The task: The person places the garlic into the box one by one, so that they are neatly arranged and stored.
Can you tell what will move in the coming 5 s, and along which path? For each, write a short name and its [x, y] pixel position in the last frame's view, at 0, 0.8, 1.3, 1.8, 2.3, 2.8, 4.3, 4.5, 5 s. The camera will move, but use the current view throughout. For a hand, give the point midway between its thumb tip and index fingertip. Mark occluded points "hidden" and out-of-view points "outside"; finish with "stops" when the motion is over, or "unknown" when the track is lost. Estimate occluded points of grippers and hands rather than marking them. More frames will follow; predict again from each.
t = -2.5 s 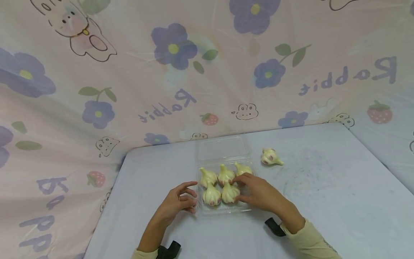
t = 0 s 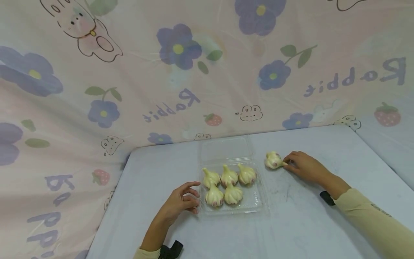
garlic bulb: [274, 160] [272, 161] [270, 165] [272, 166] [275, 171] [275, 173] [272, 174] stops
right hand: [287, 166] [284, 166] [282, 170] [286, 168] [286, 167] [281, 166] [274, 175] stops

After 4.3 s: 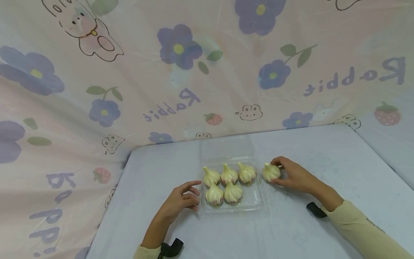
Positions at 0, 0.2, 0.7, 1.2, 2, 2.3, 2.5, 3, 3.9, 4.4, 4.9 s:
garlic bulb: [271, 173] [271, 173] [270, 172] [272, 170] [274, 162] [274, 163] [273, 164] [270, 167] [259, 173] [254, 180] [252, 186]
right hand: [274, 174] [274, 174] [274, 174] [276, 172] [279, 164] [279, 165] unknown

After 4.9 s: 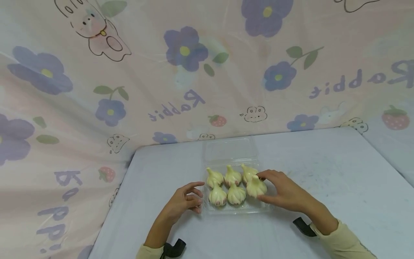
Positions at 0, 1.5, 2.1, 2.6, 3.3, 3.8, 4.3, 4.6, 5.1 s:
clear plastic clamshell box: [233, 178] [233, 178] [233, 178] [233, 178] [233, 178] [234, 178] [234, 176] [234, 172] [234, 168]
left hand: [205, 193] [205, 193] [196, 161] [202, 153] [206, 153] [206, 153] [205, 150] [205, 148] [205, 144]
right hand: [259, 189] [256, 194] [266, 190] [269, 192] [270, 194] [271, 194] [270, 194] [271, 192] [271, 191]

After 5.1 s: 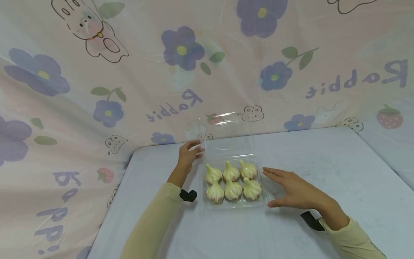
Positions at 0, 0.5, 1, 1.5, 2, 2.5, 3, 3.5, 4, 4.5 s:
clear plastic clamshell box: [231, 167] [230, 164] [230, 164] [229, 166] [229, 169] [230, 174] [230, 178] [232, 174] [231, 171] [231, 170]
left hand: [202, 144] [202, 142] [202, 145] [201, 147] [193, 138] [194, 150] [196, 172] [204, 186] [202, 186] [203, 182]

